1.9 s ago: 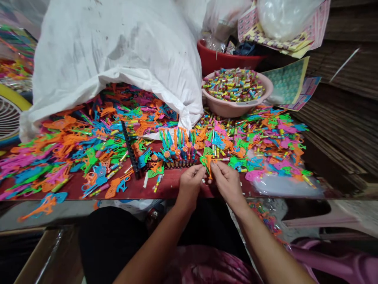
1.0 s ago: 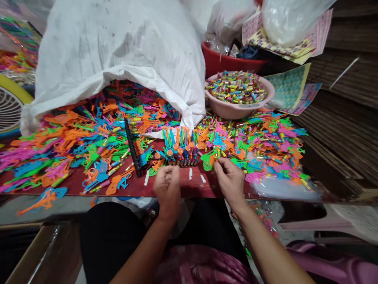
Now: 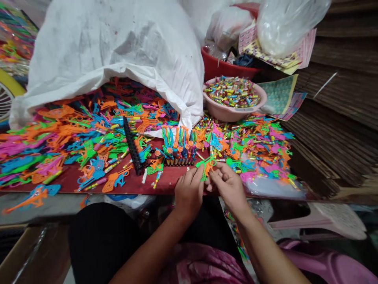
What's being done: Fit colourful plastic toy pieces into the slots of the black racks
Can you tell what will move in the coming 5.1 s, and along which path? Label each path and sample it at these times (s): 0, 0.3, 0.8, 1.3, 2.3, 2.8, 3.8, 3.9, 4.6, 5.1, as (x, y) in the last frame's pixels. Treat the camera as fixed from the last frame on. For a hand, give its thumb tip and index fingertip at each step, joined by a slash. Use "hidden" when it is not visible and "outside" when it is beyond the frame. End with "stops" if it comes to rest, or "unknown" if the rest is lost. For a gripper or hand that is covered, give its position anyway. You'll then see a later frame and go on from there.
orange and green plastic toy pieces: (206, 166) (207, 166) (212, 166) (211, 162) (203, 146) (205, 144) (203, 147) (204, 146) (203, 140) (198, 141)
left hand: (201, 182)/(205, 167) (199, 167)/(202, 177) (208, 165)/(211, 171) (208, 160)/(206, 166) (185, 150)/(186, 135) (194, 137)/(198, 136) (196, 141)/(198, 145) (196, 142)/(198, 144) (195, 141)/(194, 146) (194, 141)/(193, 145)
right hand: (210, 171)/(208, 165) (221, 169)/(219, 162) (219, 174)/(212, 169) (213, 169)/(213, 178) (203, 152)/(206, 162) (207, 153)/(208, 161) (202, 154)/(199, 140) (205, 150)/(200, 144) (208, 144)/(202, 139) (201, 146)/(196, 147)

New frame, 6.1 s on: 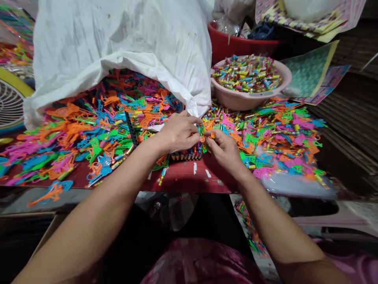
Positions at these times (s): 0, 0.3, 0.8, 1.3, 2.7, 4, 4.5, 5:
left hand: (199, 134)/(197, 140) (198, 134)/(197, 140) (198, 134)/(196, 141) (198, 135)/(197, 141) (198, 135)/(196, 141) (198, 135)/(196, 140) (199, 136)/(195, 140) (198, 135)/(200, 130)
right hand: (208, 139)/(204, 139) (206, 139)/(202, 138) (207, 139)/(203, 136) (205, 140)/(202, 137) (207, 145)/(202, 137) (205, 141)/(201, 136) (203, 143)/(197, 137) (203, 144)/(200, 126)

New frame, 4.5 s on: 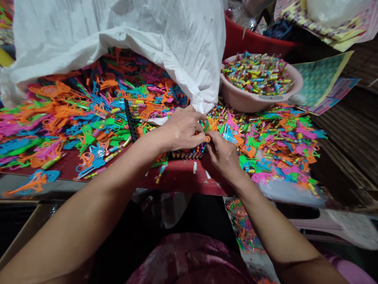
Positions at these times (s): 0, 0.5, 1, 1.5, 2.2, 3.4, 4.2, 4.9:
orange and green plastic toy pieces: (208, 137) (207, 136) (215, 142) (215, 142) (215, 142) (214, 141) (209, 140) (207, 142)
black rack filled with colourful toys: (188, 149) (188, 150) (193, 150) (190, 146) (190, 144) (190, 138) stops
left hand: (205, 136)/(199, 139) (205, 134)/(206, 129) (217, 138)/(219, 129) (213, 141)/(209, 142) (215, 140)/(217, 137) (211, 151)/(218, 140) (212, 143)/(211, 138) (212, 142)/(210, 140)
right hand: (208, 143)/(202, 136) (208, 144)/(207, 124) (214, 158)/(211, 146) (206, 155)/(202, 153) (203, 159)/(203, 156) (205, 154)/(203, 152) stops

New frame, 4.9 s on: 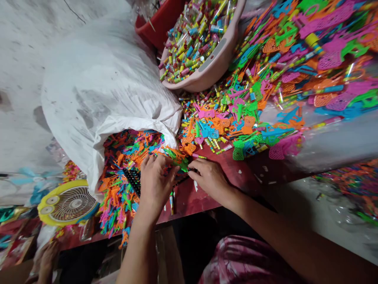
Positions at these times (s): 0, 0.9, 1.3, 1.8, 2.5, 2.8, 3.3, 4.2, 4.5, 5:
orange and green plastic toy pieces: (181, 162) (180, 161) (181, 161) (178, 163) (179, 164) (178, 165) (178, 163) (175, 164) stops
black rack filled with colourful toys: (169, 166) (168, 165) (170, 164) (173, 172) stops
left hand: (176, 166)/(173, 166) (176, 168)/(176, 170) (176, 167)/(175, 167) (189, 199)/(191, 190) (192, 186)/(189, 174) (192, 184)/(190, 172) (192, 185)/(189, 173) (198, 184)/(192, 170) (197, 183)/(189, 171) (191, 184)/(191, 179)
right hand: (190, 170)/(187, 171) (190, 171)/(187, 172) (190, 172)/(190, 174) (189, 173)/(187, 168) (184, 168)/(186, 170) (181, 171)/(186, 169) (181, 172)/(175, 156) (181, 172)/(174, 161) (180, 173)/(172, 162) (181, 171)/(171, 163)

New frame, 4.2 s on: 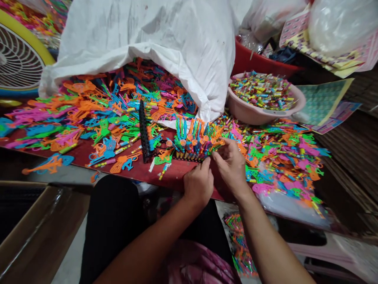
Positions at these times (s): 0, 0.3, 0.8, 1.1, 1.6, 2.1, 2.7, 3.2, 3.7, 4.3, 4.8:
left hand: (209, 171)/(210, 158) (207, 170)/(207, 157) (204, 167)/(205, 163) (200, 165)/(188, 157) (208, 167)/(207, 155) (208, 164)/(206, 159) (207, 160)/(203, 164) (207, 160)/(202, 163) (206, 160)/(202, 162) stops

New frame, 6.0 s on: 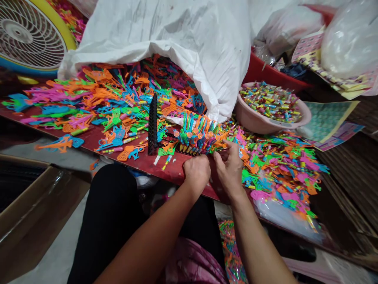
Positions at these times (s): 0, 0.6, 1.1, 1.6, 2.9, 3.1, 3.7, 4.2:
orange and green plastic toy pieces: (220, 143) (221, 143) (231, 152) hidden hidden hidden hidden hidden
black rack filled with colourful toys: (197, 140) (197, 140) (195, 140) (196, 146) (197, 142) (194, 144) (202, 145) (205, 147)
left hand: (204, 160)/(203, 164) (198, 150)/(177, 141) (192, 151)/(180, 143) (188, 155)/(182, 158) unknown
right hand: (217, 153)/(222, 141) (217, 151)/(221, 138) (232, 158)/(237, 148) (220, 158)/(218, 151) (211, 158)/(210, 154) (208, 164)/(207, 160) (218, 159)/(217, 157) (227, 154)/(225, 149)

